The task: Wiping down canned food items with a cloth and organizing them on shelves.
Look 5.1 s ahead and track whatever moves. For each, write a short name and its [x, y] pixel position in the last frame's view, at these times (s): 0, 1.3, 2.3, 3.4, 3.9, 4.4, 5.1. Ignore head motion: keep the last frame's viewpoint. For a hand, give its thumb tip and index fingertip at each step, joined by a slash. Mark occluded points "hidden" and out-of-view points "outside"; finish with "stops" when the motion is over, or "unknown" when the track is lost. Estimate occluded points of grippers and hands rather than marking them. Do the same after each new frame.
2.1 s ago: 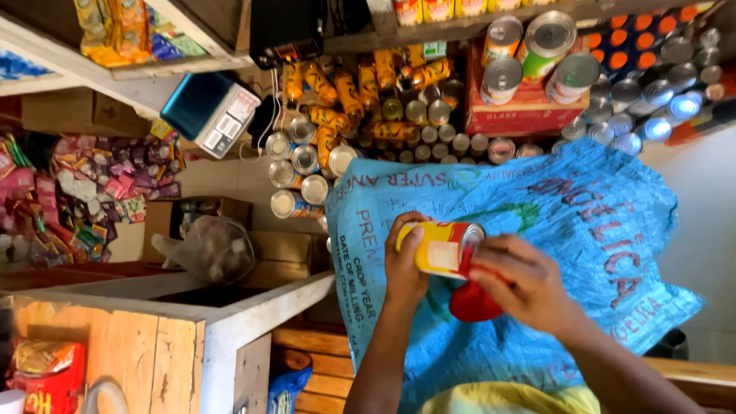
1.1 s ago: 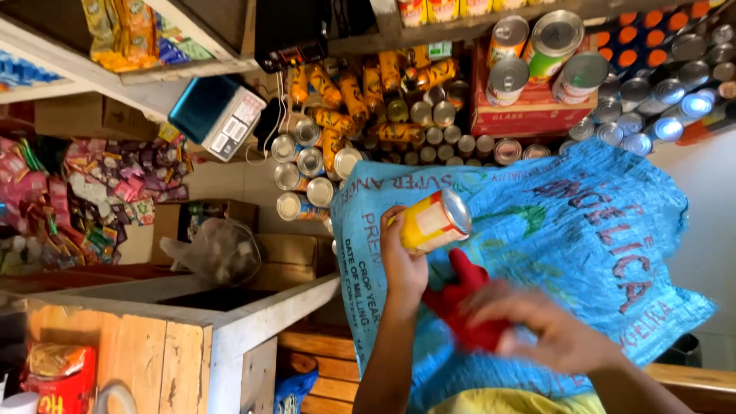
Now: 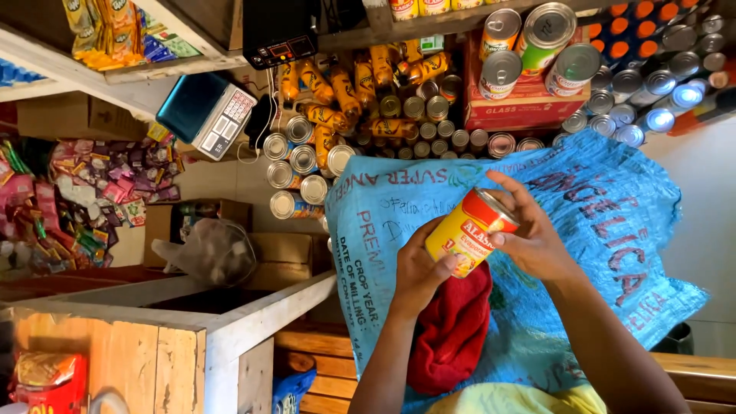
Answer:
yellow and red Alaska milk can: [470, 232] [450, 41] outside hidden hidden hidden hidden
yellow and red Alaska milk can: hidden hidden hidden hidden [446, 219] [446, 219] [465, 203]
blue woven rice sack: [512, 259] [512, 259] [512, 259] [502, 271] [483, 277] [478, 253] [491, 223]
left hand: [460, 263]/[448, 220] [451, 80]/[419, 38] [477, 83]/[474, 73] [523, 225]/[509, 228] [526, 243]/[511, 260] [516, 230]/[513, 255] [543, 186]/[539, 192]
right hand: [488, 246]/[489, 174] [452, 74]/[465, 24] outside [501, 171]/[505, 175] [509, 188]/[516, 182] [455, 207]/[473, 188] [476, 189]/[465, 179]

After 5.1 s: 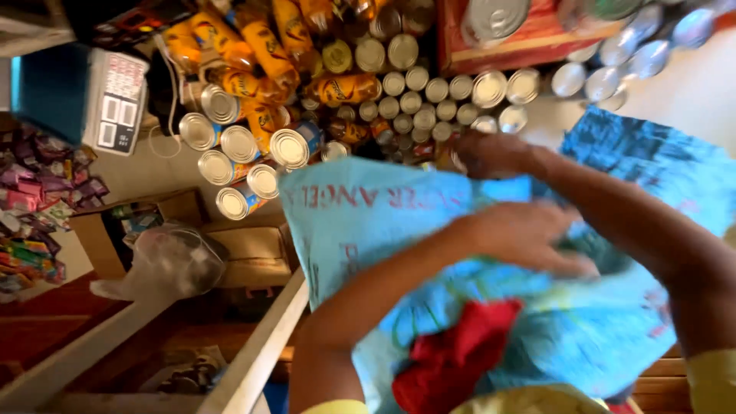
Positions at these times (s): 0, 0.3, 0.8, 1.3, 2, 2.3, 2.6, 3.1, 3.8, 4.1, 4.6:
yellow and red Alaska milk can: [458, 155] [485, 156] [402, 279] [409, 254] [417, 278] [395, 292] [385, 298] [440, 308] [416, 327] [442, 338] [423, 344]
red cloth: [454, 354] [454, 354] [448, 352] [484, 309] [469, 351] [467, 333] [654, 329] [509, 327] [480, 353] [521, 359] outside
blue woven rice sack: [500, 265] [489, 320] stops
left hand: [585, 270]/[570, 230] [430, 277]/[399, 210] [375, 398]/[381, 336] [372, 330]/[385, 302] outside/[371, 382] outside outside/[353, 398] outside/[389, 410] outside outside outside
right hand: [472, 171]/[455, 157] [517, 246]/[519, 173] [452, 405]/[463, 330] [515, 353]/[520, 336] [460, 400]/[471, 378] [481, 401]/[503, 377] [663, 409]/[700, 310] [500, 398]/[500, 404] outside outside outside

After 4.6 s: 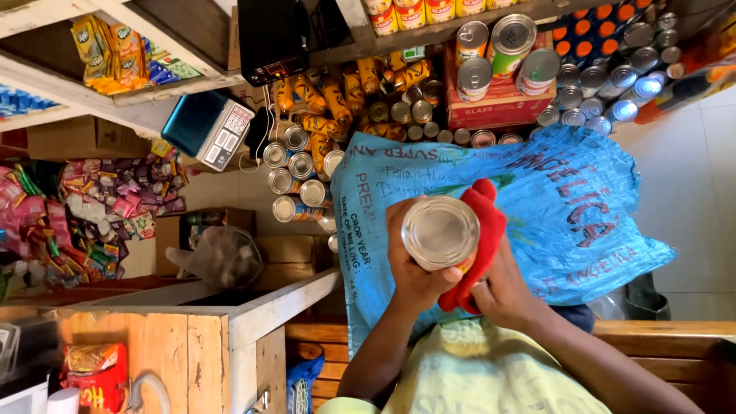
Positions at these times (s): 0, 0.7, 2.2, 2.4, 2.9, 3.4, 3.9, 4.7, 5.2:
yellow and red Alaska milk can: [440, 236] [440, 219] [468, 265] [469, 261] [472, 254] [475, 258] [468, 256] [460, 246] [493, 235]
red cloth: [481, 244] [483, 225] [494, 254] [491, 239] [511, 239] [500, 224] [488, 237] [519, 251] [505, 270]
left hand: [469, 279]/[425, 201] [455, 252]/[425, 186] [493, 275]/[477, 224] [499, 276]/[475, 226] [490, 268]/[474, 223] [491, 271]/[474, 230] [491, 266]/[473, 223] [479, 264]/[451, 217] [494, 272]/[462, 224]
right hand: [470, 271]/[464, 209] [468, 264]/[476, 222] [476, 269]/[495, 236] [465, 243]/[493, 218] [490, 240]/[513, 214] [481, 235]/[501, 206] [468, 253]/[494, 222] [490, 236]/[504, 213] [506, 212]/[494, 213]

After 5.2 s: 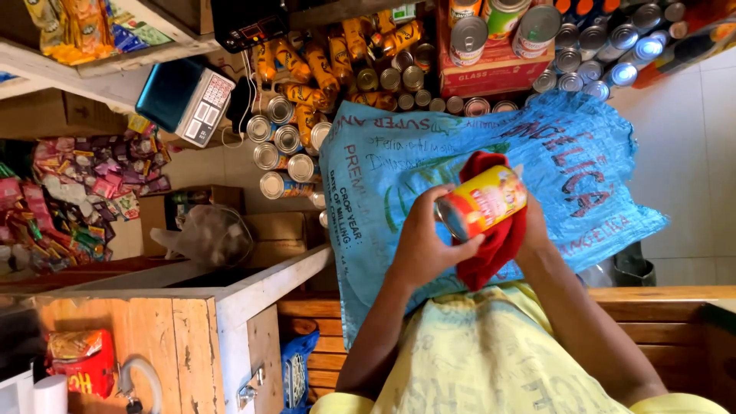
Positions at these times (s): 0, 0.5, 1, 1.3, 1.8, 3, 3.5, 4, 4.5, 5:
yellow and red Alaska milk can: [481, 204] [443, 226] [447, 220] [455, 224] [455, 228] [448, 219] [447, 220] [440, 218] [448, 223] [450, 223]
red cloth: [492, 239] [486, 228] [514, 214] [504, 227] [518, 212] [502, 217] [513, 208] [518, 220] [524, 224] [512, 224]
left hand: [481, 242]/[448, 193] [473, 259]/[454, 205] [458, 232]/[445, 191] [467, 238]/[457, 196] [459, 242]/[453, 201] [462, 233]/[455, 191] [454, 236]/[446, 194] [456, 224]/[442, 190] [458, 232]/[448, 194] [457, 233]/[453, 192]
right hand: [494, 180]/[482, 181] [452, 254]/[453, 243] [480, 226]/[481, 217] [459, 241]/[464, 234] [474, 204]/[483, 203] [455, 226]/[464, 223] [472, 210]/[482, 207] [472, 226]/[479, 225] [473, 232]/[482, 230] [455, 239]/[460, 234]

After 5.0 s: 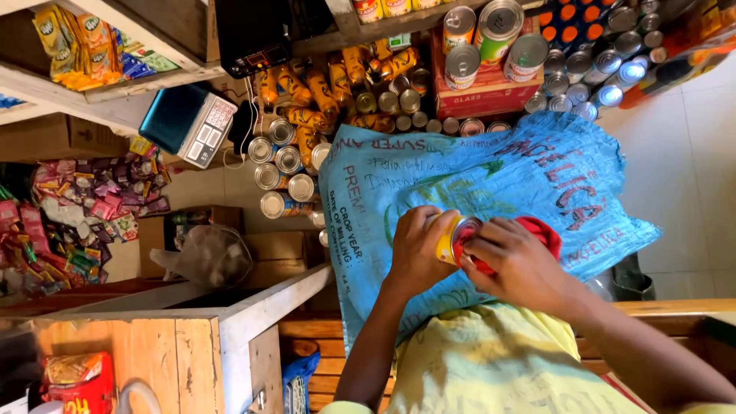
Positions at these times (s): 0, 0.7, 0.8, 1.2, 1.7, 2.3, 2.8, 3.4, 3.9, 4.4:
yellow and red Alaska milk can: [455, 240] [432, 225] [443, 223] [435, 214] [441, 216] [478, 249] [462, 242] [461, 246] [459, 243] [457, 239]
red cloth: [517, 241] [484, 251] [481, 250] [470, 253] [476, 247] [513, 222] [500, 233] [501, 234] [497, 245] [487, 251]
left hand: [462, 250]/[458, 211] [453, 243]/[434, 203] [447, 230]/[435, 198] [439, 212]/[419, 186] [437, 213]/[423, 186] [474, 237]/[473, 210] [456, 228]/[443, 199] [466, 247]/[458, 204] [449, 237]/[453, 205] [447, 227]/[440, 202]
right hand: [461, 256]/[467, 251] [469, 254]/[480, 239] [465, 252]/[478, 239] [454, 258]/[467, 248] [459, 249]/[472, 244] [490, 220]/[500, 219] [479, 238]/[487, 237] [476, 239]/[481, 229] [473, 246]/[478, 238] [468, 250]/[479, 249]

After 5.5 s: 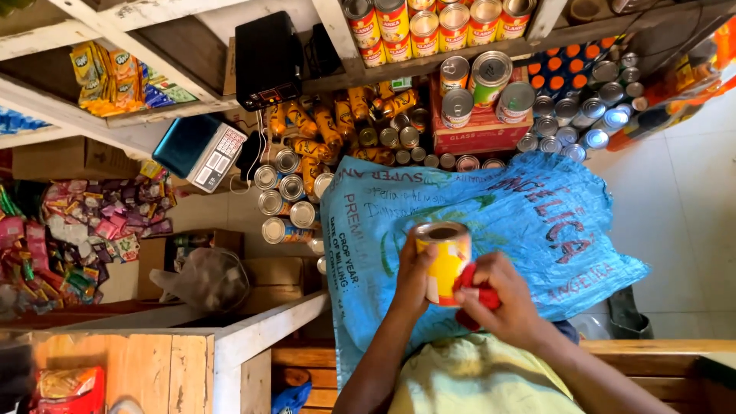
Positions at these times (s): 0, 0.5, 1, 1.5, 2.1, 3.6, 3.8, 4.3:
yellow and red Alaska milk can: [444, 263] [440, 262] [435, 265] [443, 269] [436, 256] [455, 274] [455, 277] [458, 280]
red cloth: [476, 294] [476, 301] [472, 296] [476, 280] [473, 281] [491, 272] [489, 258] [488, 254]
left hand: [438, 255]/[439, 232] [441, 258]/[430, 227] [429, 261]/[431, 231] [440, 267]/[432, 232] [437, 259]/[423, 224] [443, 266]/[446, 241] [456, 272]/[443, 234] [447, 268]/[453, 243]
right hand: [463, 294]/[474, 284] [459, 305]/[472, 292] [459, 297]/[465, 286] [462, 286]/[470, 275] [455, 285]/[471, 275] [477, 276]/[482, 268] [471, 264]/[484, 254] [471, 264]/[479, 238]

